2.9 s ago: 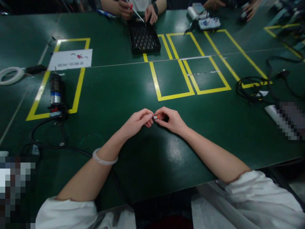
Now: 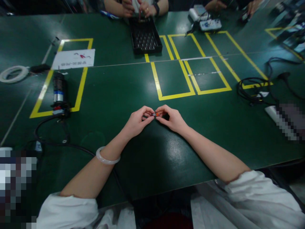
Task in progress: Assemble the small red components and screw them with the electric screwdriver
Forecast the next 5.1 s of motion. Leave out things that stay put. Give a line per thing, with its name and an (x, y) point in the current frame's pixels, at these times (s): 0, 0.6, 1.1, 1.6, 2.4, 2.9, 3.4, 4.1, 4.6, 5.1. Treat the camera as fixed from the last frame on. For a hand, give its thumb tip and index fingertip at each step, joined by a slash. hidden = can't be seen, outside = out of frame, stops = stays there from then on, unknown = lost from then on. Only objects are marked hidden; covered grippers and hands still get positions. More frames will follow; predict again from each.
black corded electric screwdriver: (59, 92) (59, 92) (58, 93) (66, 93) (153, 99) (154, 99) (154, 99) (82, 96) (59, 95) (61, 95)
small red component: (155, 114) (156, 114) (155, 114) (155, 115) (157, 113) (155, 115) (153, 115) (86, 111) (53, 108) (150, 116)
left hand: (155, 117)/(154, 114) (152, 113)/(153, 111) (82, 108)/(63, 96) (88, 109)/(72, 102) (154, 121)/(149, 103) (155, 121)/(150, 103) (157, 116)/(151, 100) (93, 110)/(78, 100) (64, 107)/(54, 108) (152, 114)/(154, 104)
right hand: (157, 118)/(156, 114) (158, 117)/(157, 114) (158, 117)/(158, 115) (157, 118)/(157, 115) (159, 116)/(158, 113) (159, 117)/(157, 118) (162, 114)/(158, 112) (162, 114)/(159, 113) (161, 115)/(158, 114) (155, 123)/(153, 115)

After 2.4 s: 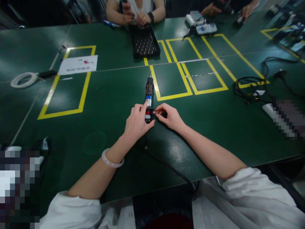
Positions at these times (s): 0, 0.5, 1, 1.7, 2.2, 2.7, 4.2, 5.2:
black corded electric screwdriver: (149, 98) (150, 98) (150, 98) (85, 98) (64, 98) (67, 96) stops
small red component: (155, 113) (153, 115) (151, 114) (89, 112) (59, 109) (148, 115) (152, 116) (153, 115)
left hand: (152, 121)/(148, 103) (153, 121)/(148, 103) (155, 116)/(149, 100) (95, 111)/(82, 102) (69, 108)/(60, 110) (149, 114)/(152, 104) (153, 119)/(151, 115) (153, 119)/(152, 115)
right hand: (157, 115)/(156, 113) (156, 116)/(155, 117) (160, 114)/(155, 111) (159, 114)/(156, 113) (158, 114)/(156, 114) (153, 122)/(151, 115) (155, 118)/(154, 115) (155, 118)/(154, 116)

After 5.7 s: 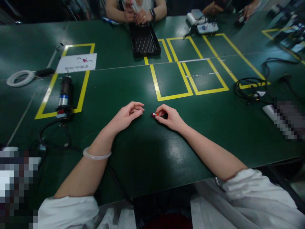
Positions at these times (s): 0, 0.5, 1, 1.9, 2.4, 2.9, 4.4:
black corded electric screwdriver: (64, 97) (65, 97) (86, 96) (150, 99) (150, 99) (152, 99) (74, 95)
small red component: (154, 114) (153, 115) (154, 116) (155, 114) (153, 115) (154, 115) (78, 108)
left hand: (142, 112)/(143, 106) (71, 116)/(59, 109) (99, 116)/(86, 106) (152, 123)/(147, 104) (152, 122)/(147, 104) (155, 121)/(149, 103) (86, 109)/(72, 104)

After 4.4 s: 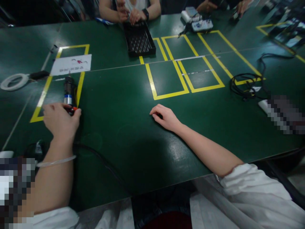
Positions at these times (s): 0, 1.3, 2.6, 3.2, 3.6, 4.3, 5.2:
small red component: (74, 109) (151, 116) stops
left hand: (82, 110)/(67, 105) (149, 110)/(150, 114) (152, 116)/(150, 111) (152, 118)/(150, 112) (151, 119)/(149, 110) (150, 115)/(149, 112) (129, 108)/(128, 101)

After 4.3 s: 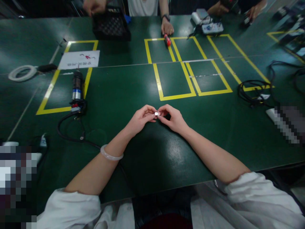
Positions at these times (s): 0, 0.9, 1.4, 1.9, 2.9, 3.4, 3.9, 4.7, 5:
black corded electric screwdriver: (77, 91) (77, 91) (77, 91) (90, 90) (152, 100) (153, 99) (149, 99) (77, 91) (77, 90)
small red component: (157, 114) (157, 115) (156, 115) (157, 114) (159, 116) (156, 116) (150, 116) (84, 104) (85, 104)
left hand: (157, 116)/(156, 112) (136, 107)/(135, 99) (93, 106)/(77, 101) (105, 108)/(92, 98) (157, 123)/(152, 104) (158, 121)/(152, 103) (151, 117)/(147, 100) (90, 103)/(78, 96) (92, 104)/(84, 102)
right hand: (158, 117)/(158, 114) (159, 117)/(158, 114) (158, 117)/(157, 114) (159, 116)/(158, 113) (159, 118)/(158, 116) (160, 114)/(159, 117) (161, 111)/(160, 114) (160, 115)/(159, 117) (160, 115)/(159, 117)

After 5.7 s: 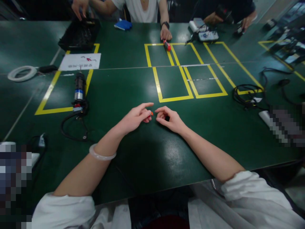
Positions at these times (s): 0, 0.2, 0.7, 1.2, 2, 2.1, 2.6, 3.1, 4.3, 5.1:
black corded electric screwdriver: (79, 92) (79, 92) (79, 92) (79, 92) (79, 92) (79, 92) (79, 92) (79, 92) (80, 91) (141, 97)
small red component: (151, 114) (158, 117) (158, 116) stops
left hand: (152, 112)/(155, 105) (159, 115)/(159, 108) (158, 117)/(156, 116) (157, 117)/(155, 114) (157, 118)/(156, 113) (157, 116)/(156, 114) (155, 112)/(155, 116) (158, 117)/(155, 115) (95, 109)/(81, 105) (148, 121)/(142, 107)

